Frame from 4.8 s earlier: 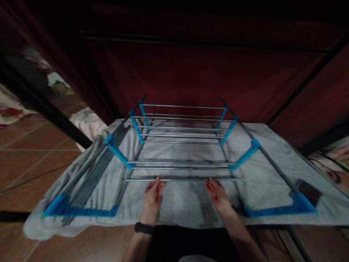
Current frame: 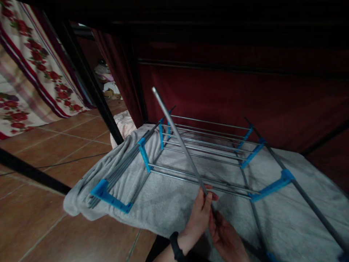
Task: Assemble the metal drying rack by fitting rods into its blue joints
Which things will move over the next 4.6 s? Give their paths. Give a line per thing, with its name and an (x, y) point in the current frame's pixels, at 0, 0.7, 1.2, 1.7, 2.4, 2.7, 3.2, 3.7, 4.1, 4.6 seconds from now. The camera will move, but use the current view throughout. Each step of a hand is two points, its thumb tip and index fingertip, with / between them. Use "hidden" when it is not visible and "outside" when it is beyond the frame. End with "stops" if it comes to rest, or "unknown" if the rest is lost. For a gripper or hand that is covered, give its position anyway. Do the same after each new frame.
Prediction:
silver metal rod: (192, 164) (205, 166) (205, 186) (202, 189) (198, 194) (197, 194) (198, 196) (196, 196) (200, 192) (210, 184)
left hand: (210, 194)/(211, 191) (188, 189)/(189, 187) (185, 196)/(184, 194) (179, 194)/(178, 194) (172, 198)/(172, 195) (173, 198)/(174, 196) (174, 201)/(174, 197) (171, 201)/(171, 198) (172, 202)/(173, 200) (184, 202)/(185, 200)
right hand: (214, 214)/(214, 210) (227, 203)/(225, 200) (229, 186)/(228, 178) (224, 188)/(222, 184) (223, 191)/(222, 193) (220, 196)/(222, 194) (221, 196)/(221, 197) (217, 197)/(219, 197) (215, 193)/(215, 193) (214, 184)/(210, 181)

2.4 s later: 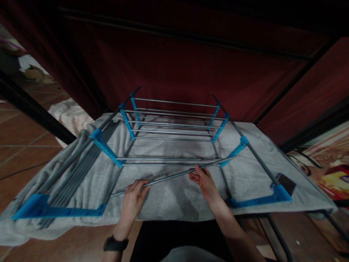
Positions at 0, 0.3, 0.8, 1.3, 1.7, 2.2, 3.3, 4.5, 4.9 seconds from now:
silver metal rod: (174, 176) (175, 176) (175, 177) (174, 177) (177, 173) (185, 164) (173, 140) (166, 177) (170, 176)
left hand: (149, 187)/(149, 184) (151, 187)/(152, 184) (152, 189)/(152, 185) (149, 190)/(149, 187) (150, 190)/(152, 188) (162, 187)/(164, 184) (162, 180)/(163, 176) (146, 179)/(143, 180) (146, 182)/(144, 183)
right hand: (197, 167)/(196, 169) (194, 172)/(196, 170) (195, 172)/(196, 172) (192, 173)/(194, 173) (189, 171)/(190, 171) (188, 163)/(184, 161) (193, 167)/(191, 160) (211, 175)/(210, 171) (217, 173)/(217, 171)

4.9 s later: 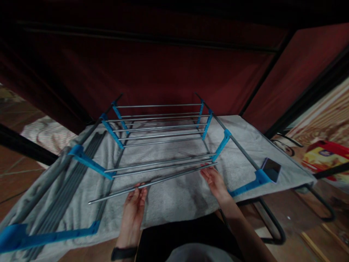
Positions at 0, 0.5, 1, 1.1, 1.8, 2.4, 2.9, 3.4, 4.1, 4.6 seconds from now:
silver metal rod: (162, 180) (169, 177) (172, 171) (171, 171) (171, 166) (169, 165) (158, 168) (159, 168) (161, 183) (160, 183)
left hand: (139, 190)/(137, 191) (129, 192)/(129, 191) (133, 189)/(132, 187) (133, 189)/(132, 187) (133, 181)/(133, 180) (131, 178)/(131, 177) (118, 177)/(119, 176) (112, 175)/(116, 173) (106, 186)/(105, 187) (110, 186)/(106, 190)
right hand: (207, 168)/(207, 166) (202, 164)/(202, 163) (201, 155)/(201, 154) (201, 155)/(201, 154) (202, 152)/(203, 152) (201, 153)/(202, 153) (196, 157)/(199, 156) (200, 160)/(202, 159) (199, 179)/(200, 178) (201, 179)/(201, 179)

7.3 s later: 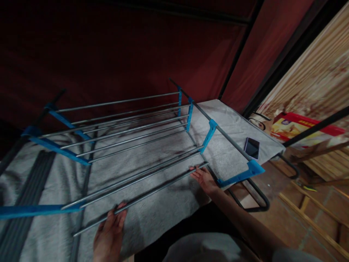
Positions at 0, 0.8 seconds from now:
right hand: (196, 168)/(198, 169) (190, 172)/(193, 170)

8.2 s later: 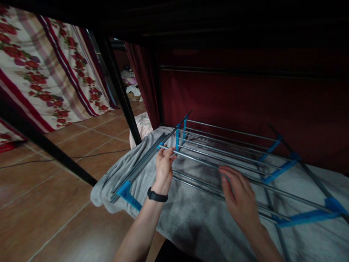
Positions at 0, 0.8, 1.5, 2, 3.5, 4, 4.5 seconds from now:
silver metal rod: (218, 167) (222, 168) (225, 173) (224, 173) (236, 175) (234, 175) (224, 171)
left hand: (173, 148)/(169, 148) (158, 151)/(158, 146) (159, 149)/(158, 145) (158, 149)/(156, 148) unknown
right hand: (221, 181)/(216, 173) (207, 169)/(197, 158) (206, 172)/(196, 161) (206, 173)/(196, 162) (241, 179)/(242, 180) (240, 178)/(239, 178) (229, 178)/(231, 173)

